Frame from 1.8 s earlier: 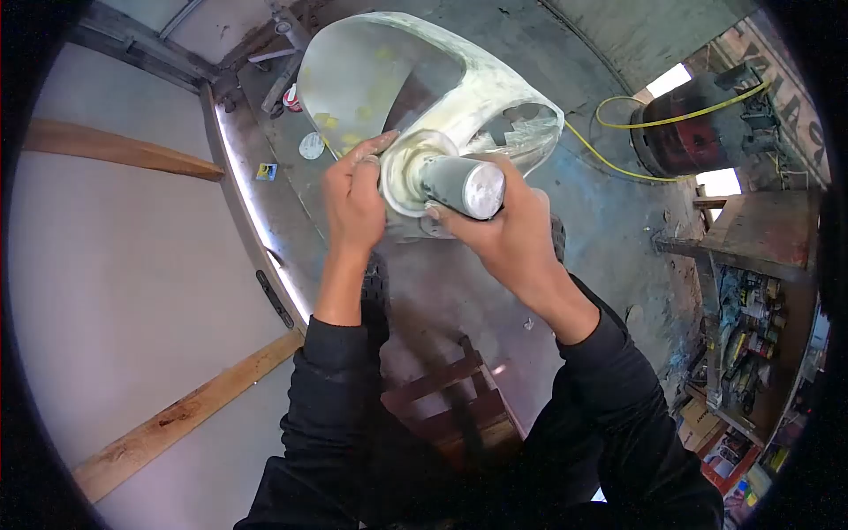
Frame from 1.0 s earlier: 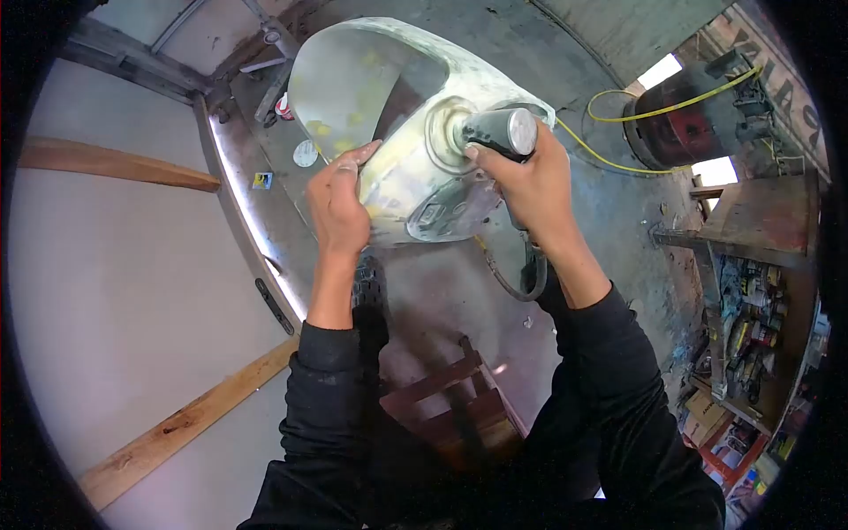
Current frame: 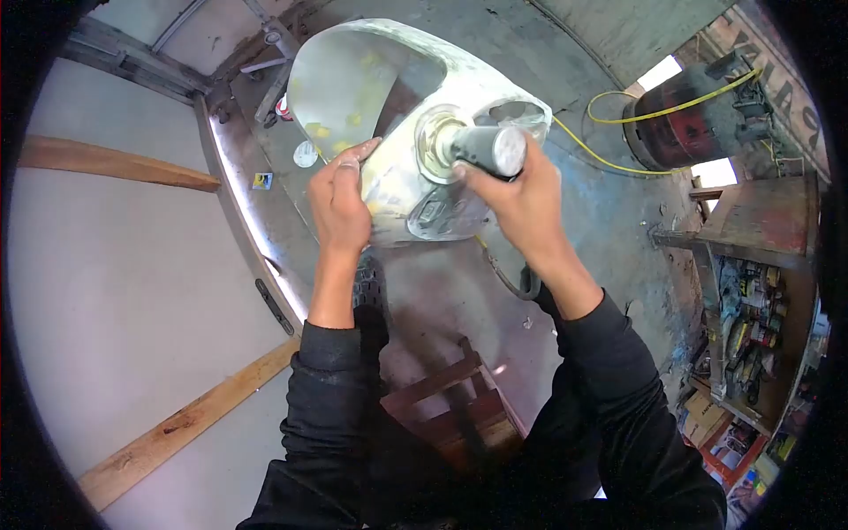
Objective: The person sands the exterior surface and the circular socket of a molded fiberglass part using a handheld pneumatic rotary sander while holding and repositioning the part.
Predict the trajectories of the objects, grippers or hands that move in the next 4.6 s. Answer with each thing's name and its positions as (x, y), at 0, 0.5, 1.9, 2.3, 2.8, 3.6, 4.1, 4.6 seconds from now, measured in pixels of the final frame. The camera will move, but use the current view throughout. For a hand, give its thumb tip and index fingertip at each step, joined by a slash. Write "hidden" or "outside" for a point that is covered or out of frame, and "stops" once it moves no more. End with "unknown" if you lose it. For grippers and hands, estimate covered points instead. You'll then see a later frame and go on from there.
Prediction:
white molded fiberglass part: (417, 126) (427, 121) (442, 111) (443, 107) (434, 109) (448, 102) (443, 102) (439, 109)
pneumatic rotary sander: (477, 148) (490, 151) (508, 132) (468, 159) (495, 137) (479, 149) (496, 134) (505, 131)
left hand: (349, 156)/(373, 142) (377, 130)/(382, 130) (367, 118)/(400, 111) (353, 120)/(403, 109) (355, 121)/(399, 111) stops
right hand: (459, 167)/(483, 141) (473, 166)/(497, 139) (489, 145)/(510, 129) (451, 181)/(479, 145) (474, 150)/(494, 131) (460, 167)/(484, 140) (475, 149)/(496, 129) (488, 145)/(507, 128)

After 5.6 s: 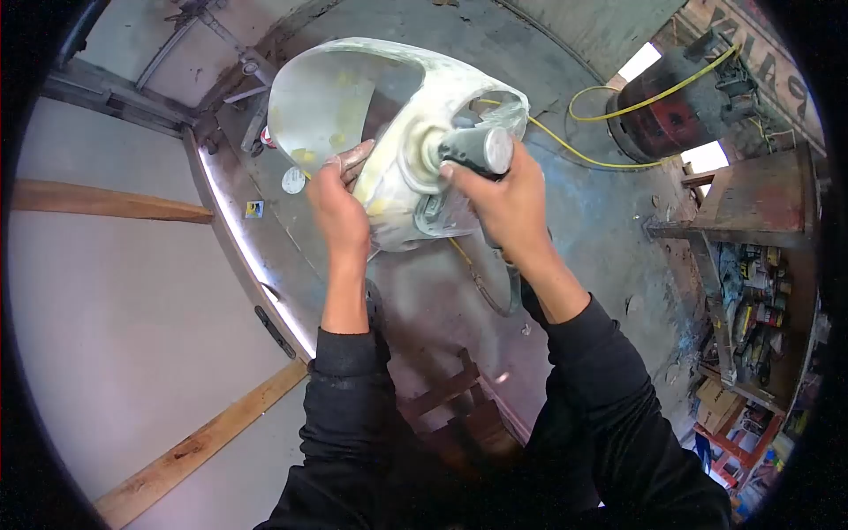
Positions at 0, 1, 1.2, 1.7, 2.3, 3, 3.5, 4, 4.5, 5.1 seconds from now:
pneumatic rotary sander: (464, 151) (464, 154) (473, 147) (475, 149) (469, 152) (482, 141) (497, 142) (457, 164) (455, 166) (458, 147)
right hand: (445, 167)/(465, 148) (444, 169)/(463, 145) (451, 165)/(468, 145) (458, 164)/(474, 149) (449, 169)/(468, 148) (464, 156)/(479, 141) (477, 153)/(490, 143) (436, 181)/(458, 155) (433, 183)/(455, 157) (436, 166)/(458, 143)

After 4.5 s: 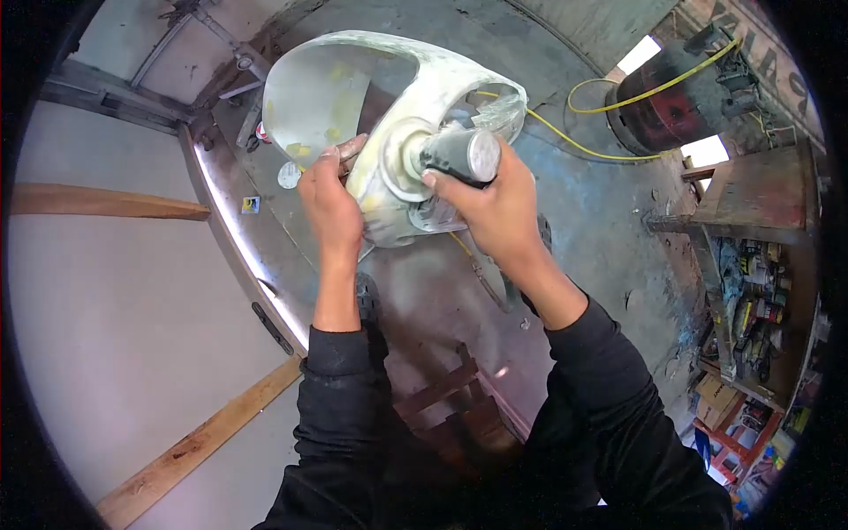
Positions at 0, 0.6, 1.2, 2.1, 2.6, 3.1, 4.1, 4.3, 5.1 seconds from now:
white molded fiberglass part: (395, 125) (386, 130) (387, 128) (379, 134) stops
pneumatic rotary sander: (450, 156) (453, 138) (451, 165) (456, 153) (454, 132) (451, 139) (459, 136) (449, 144) (447, 148)
right hand: (428, 174)/(451, 148) (431, 157)/(454, 134) (431, 182)/(454, 154) (435, 173)/(455, 148) (434, 156)/(453, 136) (431, 160)/(451, 137) (438, 158)/(458, 141) (428, 166)/(448, 144) (426, 168)/(447, 143)

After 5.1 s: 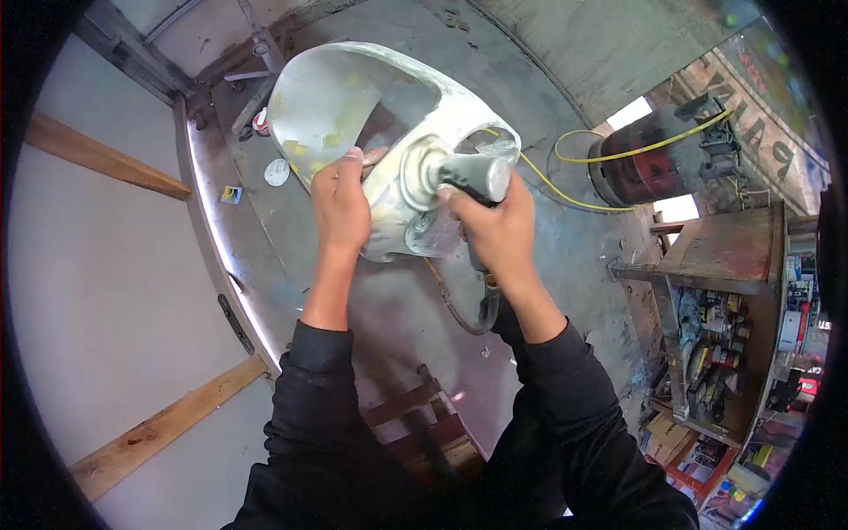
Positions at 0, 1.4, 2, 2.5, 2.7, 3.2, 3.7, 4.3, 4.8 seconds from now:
white molded fiberglass part: (400, 147) (410, 146) (413, 147) (416, 145) (416, 152) (417, 151) (416, 151) (413, 150) (418, 143)
pneumatic rotary sander: (464, 176) (468, 181) (479, 174) (468, 185) (489, 176) (474, 185) (478, 180) (472, 185) (467, 185)
right hand: (444, 191)/(462, 172) (447, 197)/(465, 176) (456, 186)/(472, 168) (453, 198)/(474, 176) (469, 188)/(486, 172) (459, 200)/(478, 180) (459, 195)/(480, 175) (451, 200)/(471, 178) (447, 201)/(467, 178)

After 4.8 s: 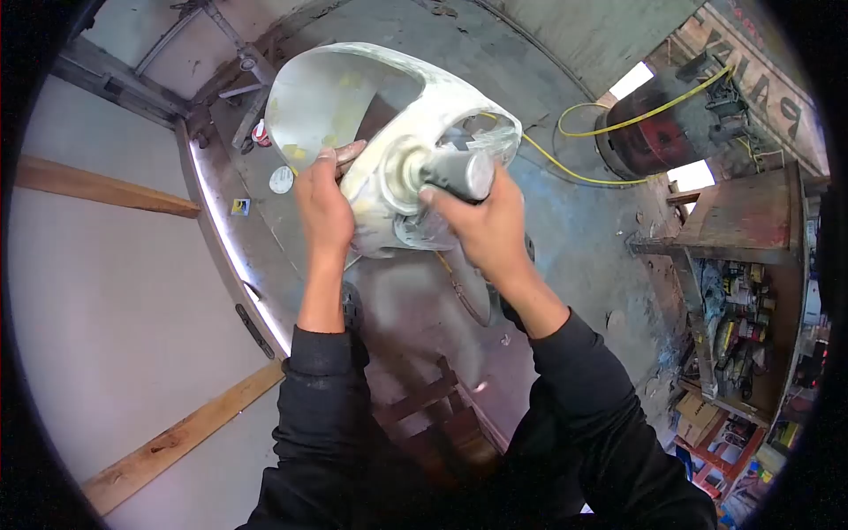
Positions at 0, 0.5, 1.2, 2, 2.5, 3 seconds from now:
white molded fiberglass part: (395, 135) (392, 138) (389, 142) (381, 144) (374, 146) (386, 135)
pneumatic rotary sander: (447, 172) (442, 183) (454, 171) (456, 178) (437, 150) (420, 191)
right hand: (427, 191)/(448, 165) (421, 201)/(444, 168) (433, 190)/(452, 167) (436, 191)/(456, 169) (414, 177)/(438, 152) (399, 212)/(423, 180)

